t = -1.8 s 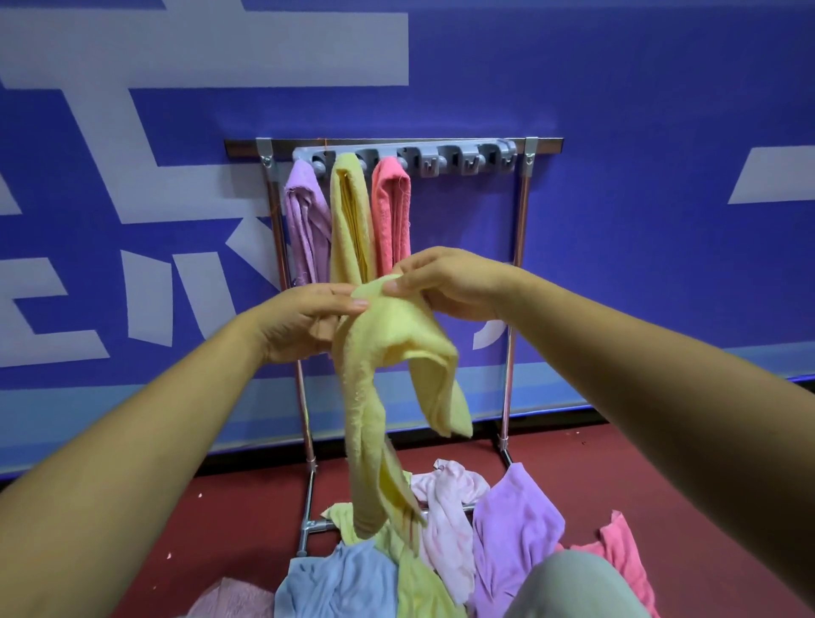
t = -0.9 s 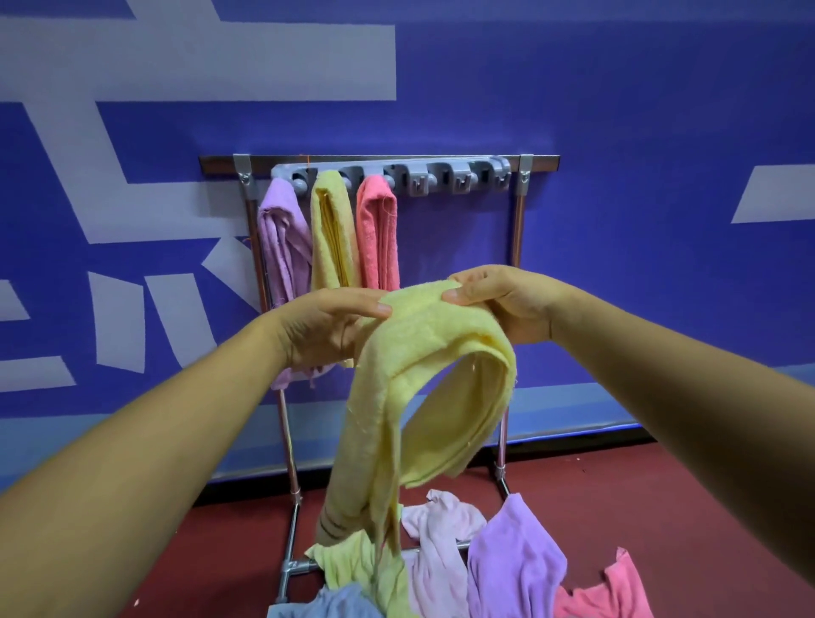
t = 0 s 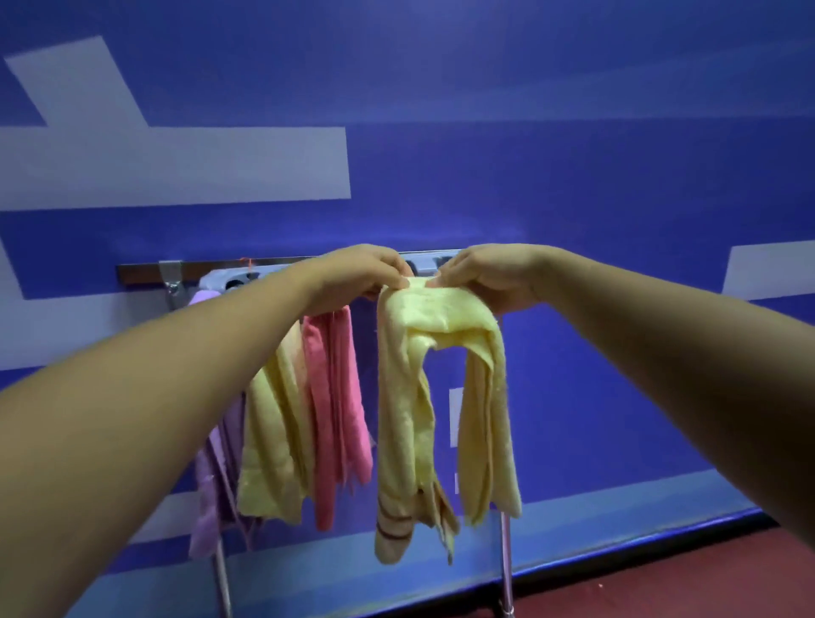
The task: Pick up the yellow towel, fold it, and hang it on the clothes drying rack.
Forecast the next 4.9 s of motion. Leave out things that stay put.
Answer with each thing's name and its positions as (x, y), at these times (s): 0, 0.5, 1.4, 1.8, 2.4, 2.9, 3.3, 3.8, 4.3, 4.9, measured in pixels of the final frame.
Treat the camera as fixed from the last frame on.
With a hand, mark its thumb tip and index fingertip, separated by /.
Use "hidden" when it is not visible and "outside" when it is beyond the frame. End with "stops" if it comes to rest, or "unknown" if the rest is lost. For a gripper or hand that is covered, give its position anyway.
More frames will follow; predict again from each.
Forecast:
yellow towel with orange stripes: (427, 325) (377, 301) (376, 371) (364, 433) stops
left hand: (406, 286)/(413, 284) (357, 260)/(351, 259) (364, 303)/(359, 309) (360, 424)/(362, 409) outside outside outside outside outside outside
right hand: (433, 289)/(428, 303) (399, 261)/(399, 258) (416, 303)/(412, 312) (409, 426)/(418, 423) outside outside outside outside outside outside

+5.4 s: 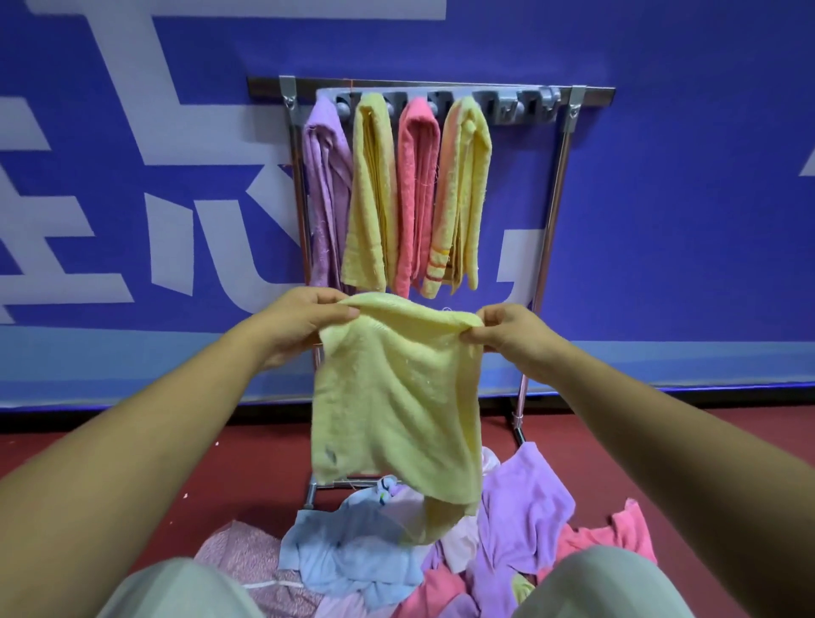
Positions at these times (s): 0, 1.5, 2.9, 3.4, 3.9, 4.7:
plain yellow towel: (401, 401) (403, 420) (404, 406) (392, 375) (381, 380) (416, 375)
left hand: (359, 316)/(362, 318) (331, 396)/(319, 401) (370, 338)/(346, 352) (353, 229)/(350, 237) (341, 213)/(338, 215) (367, 268)/(389, 274)
right hand: (461, 339)/(465, 338) (453, 262)/(460, 271) (428, 278)/(440, 292) (453, 244)/(455, 244) (447, 222)/(459, 231) (454, 220)/(463, 217)

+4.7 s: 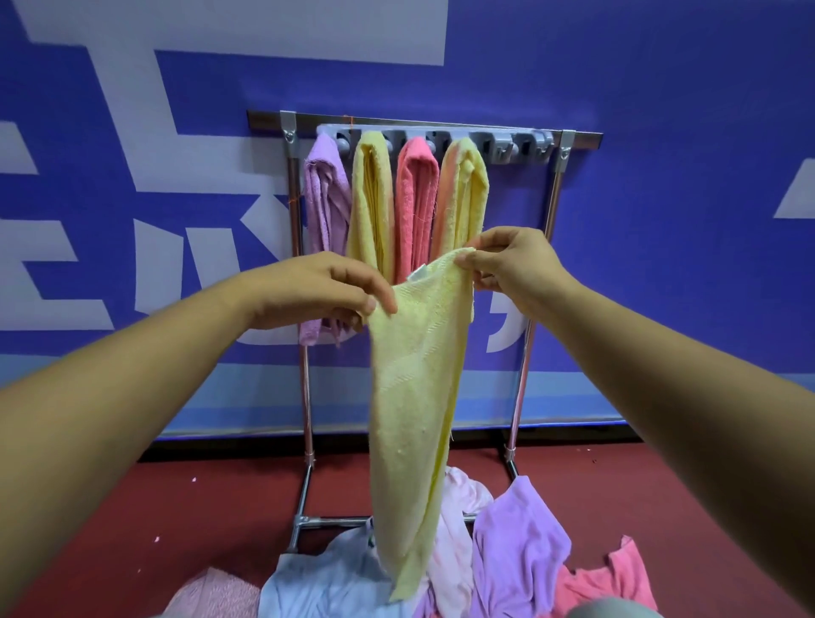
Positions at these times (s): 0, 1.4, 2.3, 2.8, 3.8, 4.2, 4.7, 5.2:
plain yellow towel: (414, 414) (384, 438) (386, 435) (386, 408) (406, 409) (405, 406) (425, 378) (435, 392)
left hand: (371, 310)/(394, 317) (384, 314)/(370, 309) (382, 288)/(369, 289) (393, 248)/(382, 242) (395, 340)/(403, 319) (399, 404)/(397, 398) (422, 326)/(442, 325) (418, 398)/(410, 410)
right hand: (458, 261)/(465, 256) (410, 293)/(425, 304) (426, 294)/(438, 303) (409, 259)/(406, 258) (415, 244)/(424, 245) (486, 247)/(493, 247) (447, 302)/(428, 323) (468, 286)/(475, 298)

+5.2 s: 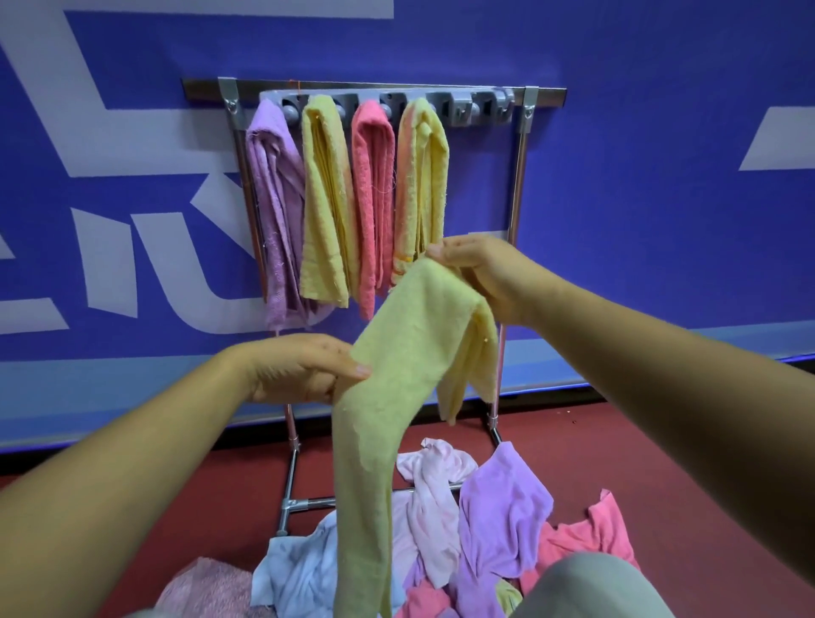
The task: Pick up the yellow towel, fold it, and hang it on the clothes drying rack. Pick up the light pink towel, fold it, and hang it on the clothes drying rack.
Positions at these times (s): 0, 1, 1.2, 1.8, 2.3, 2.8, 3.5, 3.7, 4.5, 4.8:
plain yellow towel: (395, 370) (469, 211) (508, 182) (520, 105) (477, 95) (461, 146) (466, 171) (470, 170) (453, 203) (453, 203)
left hand: (374, 377)/(372, 389) (435, 225)/(435, 245) (451, 202)/(463, 215) (506, 117)/(495, 118) (458, 72)/(453, 79) (433, 92)/(445, 89) (464, 124)/(448, 135) (461, 125)/(450, 139) (385, 370)/(386, 370) (366, 461)/(369, 462)
right hand: (424, 256)/(432, 268) (475, 206)/(466, 223) (488, 194)/(487, 203) (522, 97)/(521, 109) (481, 66)/(485, 71) (476, 97)/(480, 106) (481, 125)/(481, 131) (492, 129)/(488, 131) (433, 366)/(443, 357) (422, 448)/(433, 446)

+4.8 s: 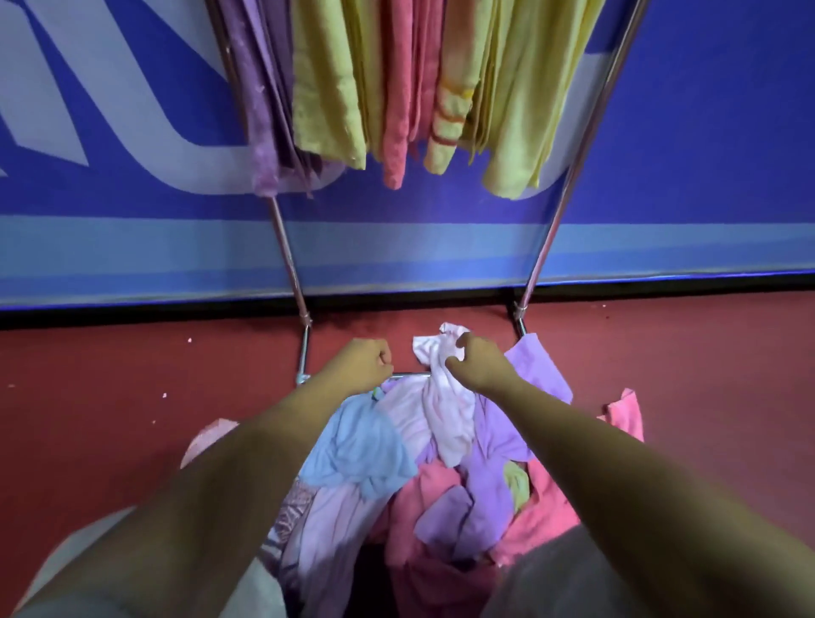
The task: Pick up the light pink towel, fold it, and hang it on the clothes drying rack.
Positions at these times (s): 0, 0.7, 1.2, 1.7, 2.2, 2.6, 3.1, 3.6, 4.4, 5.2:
light pink towel: (447, 395) (447, 395) (448, 383) (432, 362) (397, 370) (383, 369) (417, 393) (377, 375) (384, 289) (351, 312)
left hand: (383, 368)/(387, 368) (418, 407)/(413, 415) (432, 400)/(431, 398) (403, 325)/(394, 309) (328, 209)/(353, 208) (359, 223)/(387, 228) (318, 135)/(320, 170) (176, 166)/(182, 190) (148, 30)/(170, 22) outside
right hand: (449, 358)/(460, 353) (455, 416)/(463, 397) (450, 401)/(449, 397) (430, 315)/(430, 316) (461, 323)/(476, 317) (419, 201)/(429, 202) (435, 324)/(437, 326) (518, 281)/(570, 283) outside/(623, 37) outside/(408, 46)

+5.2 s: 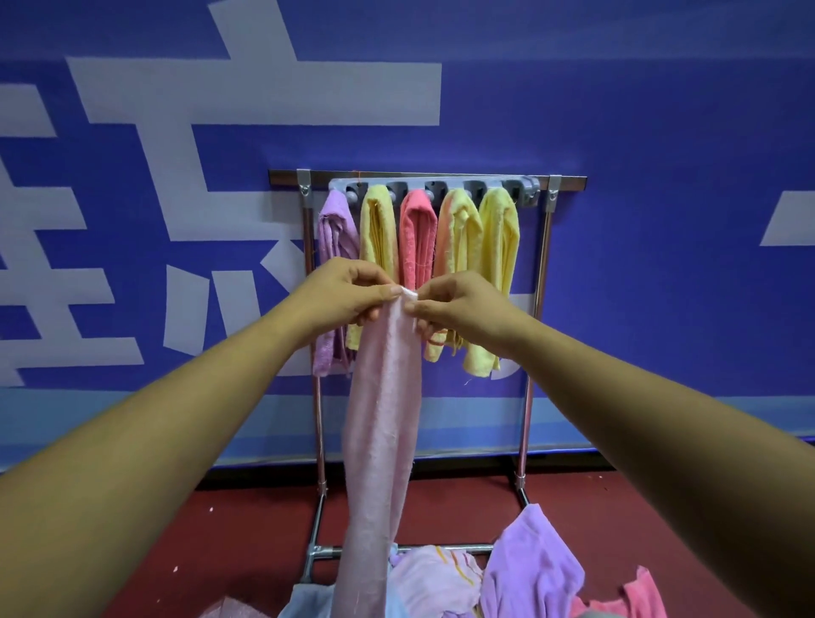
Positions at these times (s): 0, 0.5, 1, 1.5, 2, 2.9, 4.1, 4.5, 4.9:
light pink towel: (379, 440) (431, 437) (425, 415) (404, 427) (429, 450) (406, 448) (400, 438) (394, 443) (425, 411)
left hand: (399, 288)/(402, 297) (371, 343)/(373, 354) (373, 292)/(371, 303) (375, 288)/(378, 291) (409, 330)/(430, 334) (425, 301)/(426, 298) (402, 288)/(387, 286) (402, 304)/(393, 286) (404, 443)/(404, 440)
right hand: (407, 306)/(413, 320) (477, 290)/(474, 297) (482, 283)/(492, 287) (472, 298)/(473, 290) (461, 298)/(465, 297) (440, 303)/(437, 293) (429, 287)/(432, 274) (417, 289)/(418, 301) (447, 263)/(455, 275)

